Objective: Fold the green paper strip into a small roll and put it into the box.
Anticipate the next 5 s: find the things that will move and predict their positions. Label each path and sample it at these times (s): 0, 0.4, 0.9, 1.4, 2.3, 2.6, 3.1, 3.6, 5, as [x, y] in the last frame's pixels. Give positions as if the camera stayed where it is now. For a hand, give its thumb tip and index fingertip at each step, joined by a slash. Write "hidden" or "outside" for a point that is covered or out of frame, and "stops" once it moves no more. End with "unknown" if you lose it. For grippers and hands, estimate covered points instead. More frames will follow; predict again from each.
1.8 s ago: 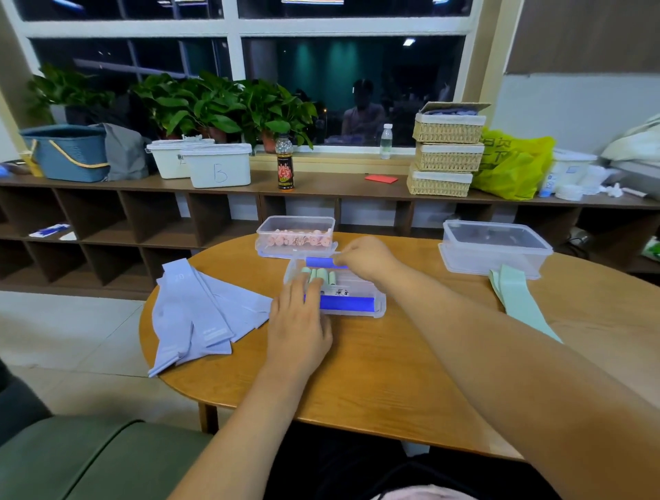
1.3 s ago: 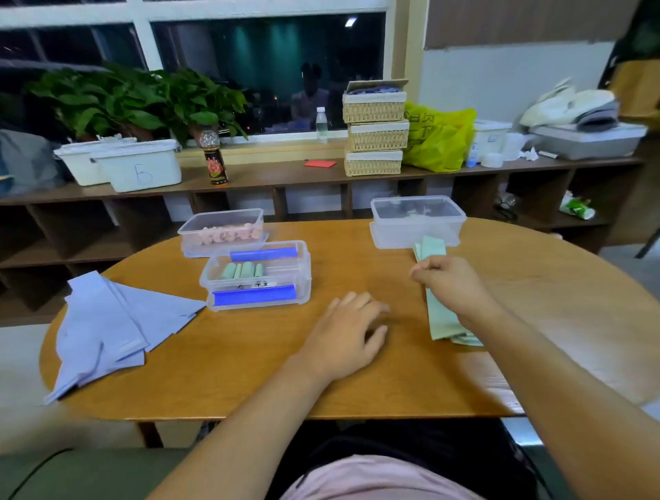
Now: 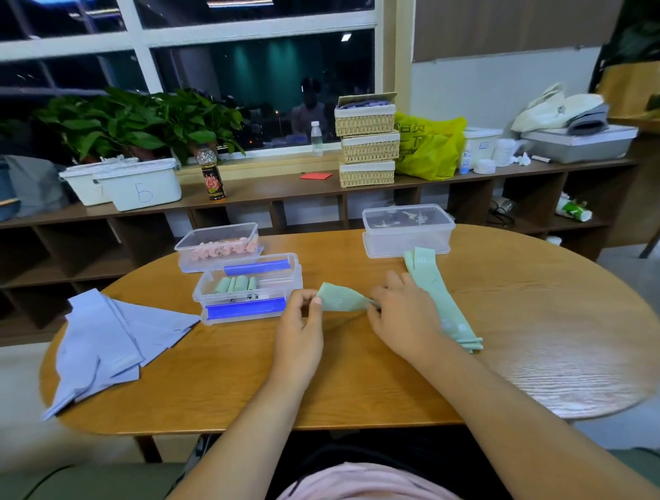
green paper strip: [343, 298] [344, 285] [344, 285] [337, 305] [341, 311] stops
left hand: [316, 297]/[324, 297] [334, 298]/[330, 283] [333, 310]/[320, 288] [331, 333]/[334, 315] [336, 354]/[343, 352] [333, 347]/[336, 338] [337, 353]/[345, 340] [339, 361]/[344, 330] [339, 356]/[342, 349]
right hand: [369, 301]/[371, 297] [340, 253]/[333, 258] [348, 227]/[348, 233] [355, 279]/[354, 269] [351, 364]/[341, 346] [354, 347]/[347, 332] [353, 350]/[351, 345] [347, 362]/[340, 332] [354, 355]/[341, 347]

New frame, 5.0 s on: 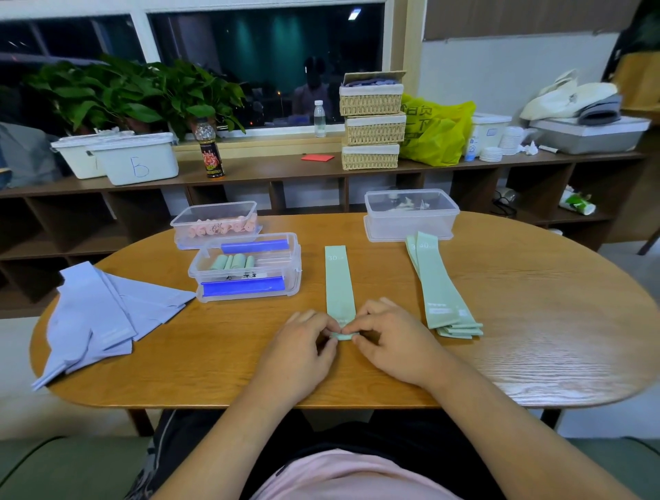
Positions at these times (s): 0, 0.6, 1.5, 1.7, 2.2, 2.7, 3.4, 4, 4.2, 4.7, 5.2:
green paper strip: [339, 291] [340, 291] [339, 291] [340, 290] [339, 289] [339, 288] [338, 281] [338, 278] [338, 277] [344, 303] [343, 298]
left hand: [336, 338]/[340, 330] [336, 339]/[342, 334] [337, 339]/[341, 334] [336, 338]/[340, 331] [339, 335]/[338, 312] [336, 330]/[326, 290] [336, 326]/[333, 296] [328, 317]/[325, 285] [320, 317]/[318, 285] [314, 328]/[343, 305] [328, 330]/[347, 326]
right hand: [351, 337]/[339, 329] [355, 344]/[350, 338] [352, 340]/[350, 338] [352, 332]/[349, 332] [353, 328]/[345, 316] [356, 332]/[340, 319] [346, 313]/[336, 299] [349, 306]/[339, 294] [345, 305]/[339, 293] [353, 336]/[346, 327] [352, 331]/[341, 315]

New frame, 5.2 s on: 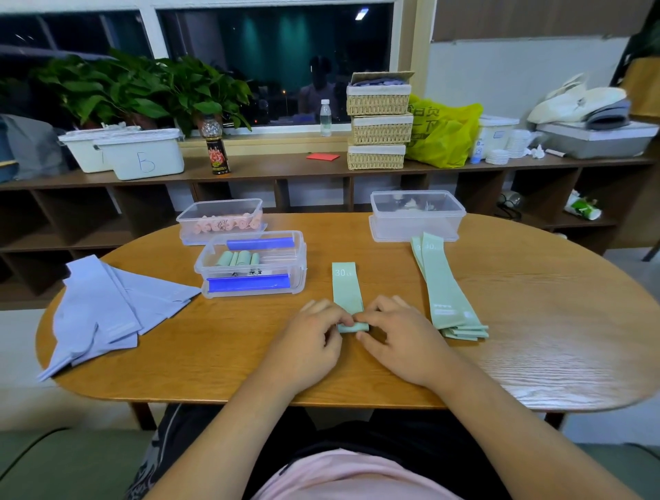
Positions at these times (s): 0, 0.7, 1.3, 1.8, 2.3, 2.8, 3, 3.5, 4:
left hand: [333, 328]/[352, 325] [327, 324]/[339, 311] [338, 323]/[343, 317] [337, 325]/[347, 310] [340, 320]/[336, 285] [341, 323]/[343, 295] [343, 320]/[346, 295] [343, 320]/[338, 286] [345, 329]/[351, 312]
right hand: [357, 330]/[346, 314] [362, 329]/[357, 318] [364, 324]/[355, 315] [361, 322]/[354, 296] [356, 310]/[350, 296] [357, 314]/[354, 303] [356, 311]/[353, 296] [360, 310]/[354, 297] [364, 314]/[361, 310]

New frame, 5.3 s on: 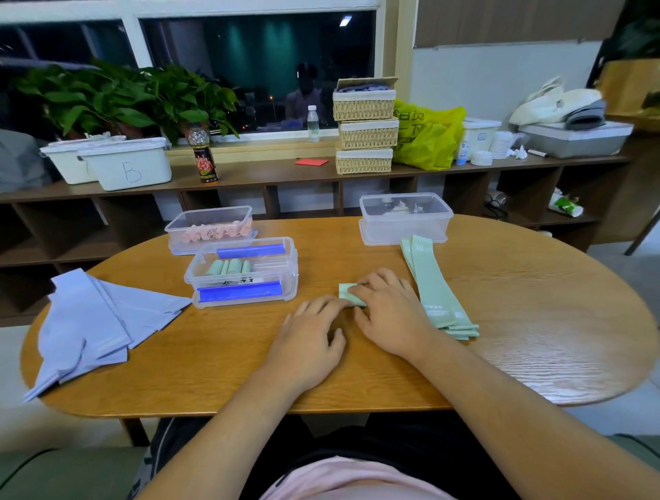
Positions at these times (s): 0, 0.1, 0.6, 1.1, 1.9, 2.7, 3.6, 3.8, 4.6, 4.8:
green paper strip: [351, 295] [350, 295] [350, 291] [360, 279] [346, 300] [346, 294] [294, 257] [260, 243] [254, 265] [255, 265]
left hand: [340, 326]/[348, 297] [341, 322]/[348, 295] [329, 312]/[335, 286] [330, 298]/[329, 273] [355, 311]/[347, 283] [349, 310]/[344, 277] [242, 287]/[232, 268] [231, 282]/[230, 271] [218, 298]/[226, 271] [219, 298]/[225, 270]
right hand: [356, 306]/[351, 289] [355, 306]/[350, 287] [349, 294]/[347, 283] [370, 272]/[359, 271] [351, 288]/[341, 292] [346, 296]/[344, 282] [290, 253]/[294, 243] [255, 241]/[266, 231] [249, 257]/[257, 253] [253, 257]/[261, 254]

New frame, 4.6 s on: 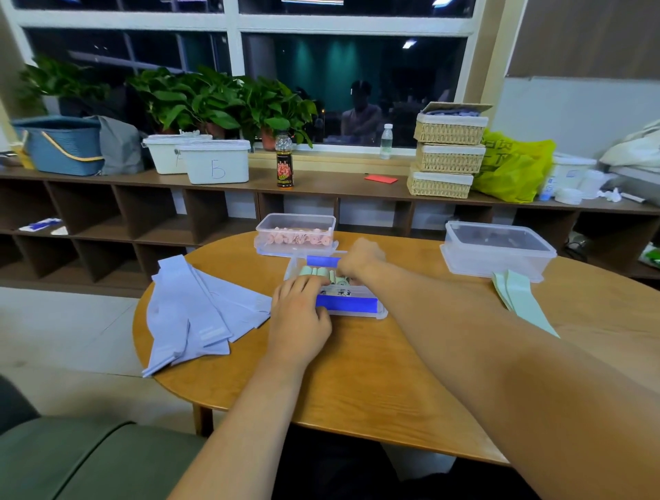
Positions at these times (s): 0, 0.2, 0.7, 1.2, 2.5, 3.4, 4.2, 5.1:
green paper strip: [526, 303] [526, 303] [526, 303] [526, 303] [551, 330] [482, 335] [446, 328] [441, 330]
left hand: [317, 307]/[326, 280] [318, 306]/[326, 280] [318, 306]/[326, 280] [324, 305]/[330, 281] [589, 384]/[576, 367] [451, 360]/[444, 362] [460, 375]/[450, 364] [429, 358]/[440, 337]
right hand: [339, 268]/[348, 266] [342, 268]/[351, 267] [345, 270]/[350, 269] [363, 259]/[360, 267] [625, 343]/[608, 331] [495, 342]/[490, 326] [491, 347]/[473, 336] [469, 389]/[464, 368]

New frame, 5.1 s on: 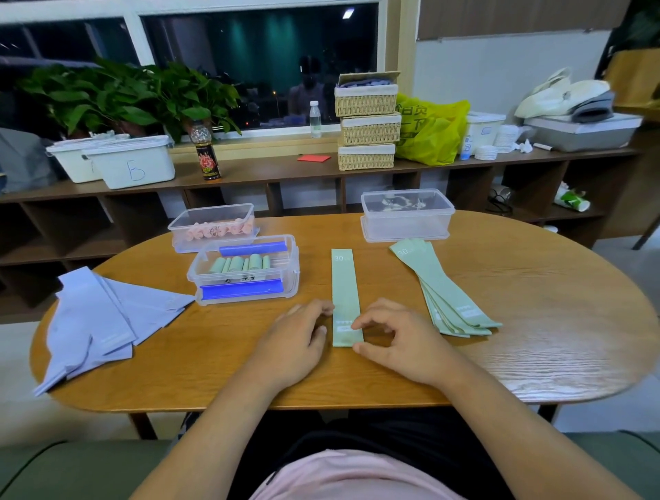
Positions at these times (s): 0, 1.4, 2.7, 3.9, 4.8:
left hand: [325, 325]/[335, 305] [340, 345]/[342, 337] [342, 344]/[345, 338] [345, 340]/[345, 320] [339, 332]/[339, 306]
right hand: [355, 347]/[352, 329] [353, 344]/[351, 332] [357, 345]/[352, 340] [361, 337]/[348, 330] [358, 327]/[346, 306]

